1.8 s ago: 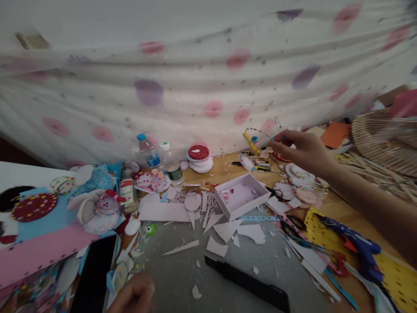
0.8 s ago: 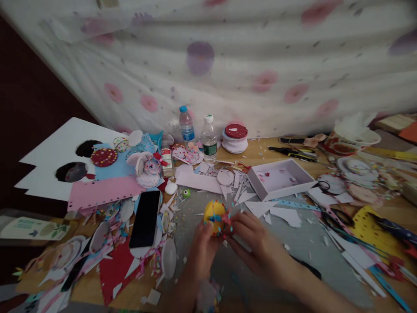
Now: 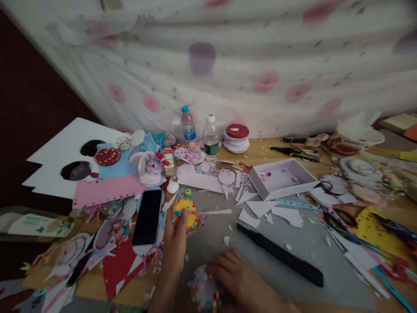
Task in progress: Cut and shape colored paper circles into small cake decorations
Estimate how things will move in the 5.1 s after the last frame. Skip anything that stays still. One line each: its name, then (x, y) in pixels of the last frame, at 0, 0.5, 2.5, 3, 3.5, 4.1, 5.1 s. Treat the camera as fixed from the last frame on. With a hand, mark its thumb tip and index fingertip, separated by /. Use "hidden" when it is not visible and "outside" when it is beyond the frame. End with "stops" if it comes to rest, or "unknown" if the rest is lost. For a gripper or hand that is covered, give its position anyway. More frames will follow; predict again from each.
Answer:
yellow beaded paper circle: (186, 215) (204, 231) hidden outside (51, 144) (87, 145) (87, 145)
white paper circle with multicolored beads: (205, 287) (220, 238) hidden (29, 143) (72, 148) (99, 151) (99, 151)
layered white paper circle with yellow beads: (357, 167) (357, 167) (315, 105) (234, 178) (256, 177) (235, 198) (215, 258)
white paper circle with green and red beads: (367, 178) (367, 178) (381, 112) (266, 197) (291, 200) (288, 231) (225, 258)
large peach paper circle: (367, 194) (367, 194) (329, 149) (264, 219) (289, 224) (301, 258) (219, 280)
small peach paper circle with white beads: hidden hidden (344, 144) hidden hidden hidden (218, 268)
left hand: (186, 208)/(180, 200) (213, 238)/(214, 222) unknown
right hand: (214, 305)/(205, 277) (230, 253)/(221, 230) outside (277, 164)/(265, 155) (299, 171)/(285, 160) (292, 197)/(275, 180) (232, 292)/(218, 238)

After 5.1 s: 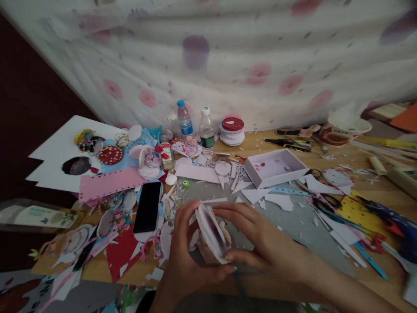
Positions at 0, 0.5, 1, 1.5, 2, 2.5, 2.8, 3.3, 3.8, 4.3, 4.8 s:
layered white paper circle with yellow beads: (208, 233) (217, 239) (156, 211) (189, 198) (182, 200) (186, 197) stops
white paper circle with green and red beads: (217, 230) (225, 233) (189, 229) (189, 229) (199, 224) (180, 220) (111, 126) (149, 134) hidden hidden hidden
large peach paper circle: (210, 250) (210, 250) (210, 250) (225, 236) (235, 236) (224, 240) (226, 238) (222, 233) (211, 244) (200, 237) (226, 222)
small peach paper circle with white beads: (224, 235) (224, 235) (224, 235) (230, 230) (240, 230) (231, 233) (233, 231) (228, 229) (237, 229) (269, 222) (231, 252)
left hand: (228, 264)/(197, 205) (227, 267)/(207, 208) (167, 222)/(137, 197) (199, 210)/(178, 189) (196, 219)/(180, 198) (165, 206)/(164, 201) (115, 125)/(111, 119) (232, 250)/(209, 210) (217, 248)/(209, 218) (203, 242)/(204, 219) (218, 228)/(218, 228)
right hand: (222, 258)/(210, 215) (230, 250)/(210, 222) (249, 239)/(244, 214) (238, 233)/(233, 230) (249, 238)/(244, 232) (239, 248)/(237, 240) (241, 246)/(237, 234) (238, 237)/(229, 229) (249, 220)/(251, 238) (270, 206)/(270, 216) (235, 222)/(241, 206)

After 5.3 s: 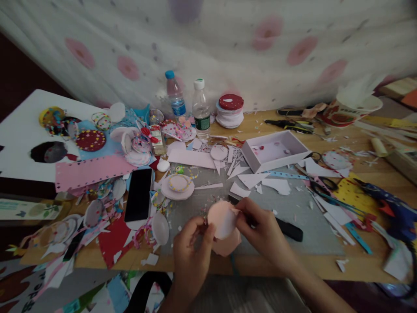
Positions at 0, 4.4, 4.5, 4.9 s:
large peach paper circle: (222, 219) hidden hidden (205, 230)
black utility knife: (280, 226) (238, 259) (239, 259) (265, 214)
right hand: (238, 214)/(237, 219) (248, 274)/(230, 244) (253, 272)/(235, 244) (265, 220)/(263, 206)

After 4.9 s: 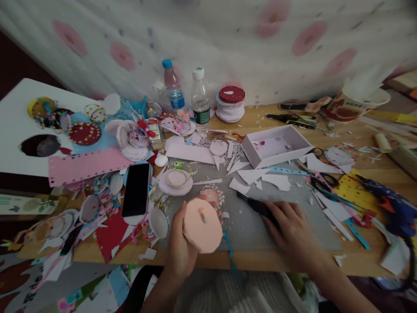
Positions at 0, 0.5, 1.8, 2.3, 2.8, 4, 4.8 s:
large peach paper circle: (203, 226) (216, 237) (193, 232) (210, 231) (199, 226) (206, 246) (209, 236)
black utility knife: (265, 210) (271, 214) (271, 214) (264, 210) (267, 213) (269, 241) (240, 255)
left hand: (187, 202)/(204, 199) (212, 215)/(222, 210) (190, 220)/(202, 206) (209, 230)/(212, 208) (192, 233)/(190, 218) (217, 257)/(197, 228) (223, 257)/(198, 213)
right hand: (264, 216)/(262, 202) (216, 228)/(222, 236) (258, 222)/(264, 239) (274, 230)/(266, 220) (266, 218)/(268, 202) (268, 252)/(260, 234) (248, 264)/(229, 237)

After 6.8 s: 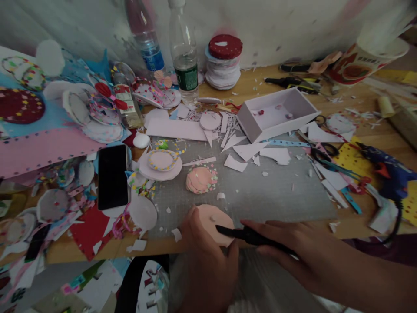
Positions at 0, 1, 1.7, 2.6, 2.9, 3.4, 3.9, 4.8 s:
large peach paper circle: (215, 225) (211, 226) (213, 226) (220, 249) (223, 255) (198, 223) (204, 222) (212, 220)
black utility knife: (256, 239) (247, 239) (273, 190) (281, 196) (281, 196) (275, 192) (264, 200) (264, 188)
left hand: (223, 234)/(199, 206) (224, 246)/(197, 203) (233, 251)/(201, 196) (234, 267)/(223, 208) (216, 223)/(235, 212) (198, 225)/(201, 195) (197, 208)/(201, 190) (213, 221)/(212, 200)
right hand: (263, 245)/(242, 224) (254, 245)/(234, 226) (262, 194)/(258, 180) (229, 237)/(234, 255) (230, 252)/(238, 255) (254, 198)/(253, 182) (271, 205)/(258, 200) (263, 194)/(262, 182)

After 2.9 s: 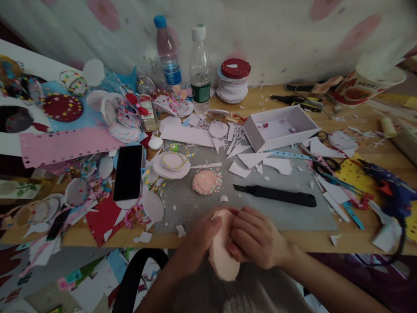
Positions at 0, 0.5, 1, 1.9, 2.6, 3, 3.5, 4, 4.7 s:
large peach paper circle: (223, 245) (202, 217) (208, 215) (215, 216) (226, 231) (226, 233) (223, 226) (222, 226) (221, 216)
black utility knife: (277, 195) (273, 193) (264, 201) (265, 193) (280, 196) stops
left hand: (220, 216)/(237, 211) (203, 218)/(207, 192) (203, 202)/(208, 187) (216, 217)/(216, 197) (214, 237)/(224, 246) (218, 237)/(224, 251) (220, 236)/(224, 252) (222, 245)/(226, 259) (210, 223)/(218, 233)
right hand: (231, 241)/(237, 249) (255, 200)/(254, 185) (270, 208)/(259, 203) (264, 199)/(264, 188) (245, 245)/(237, 238) (249, 253)/(227, 251) (241, 218)/(238, 222) (239, 215)/(240, 220) (239, 221)/(238, 227)

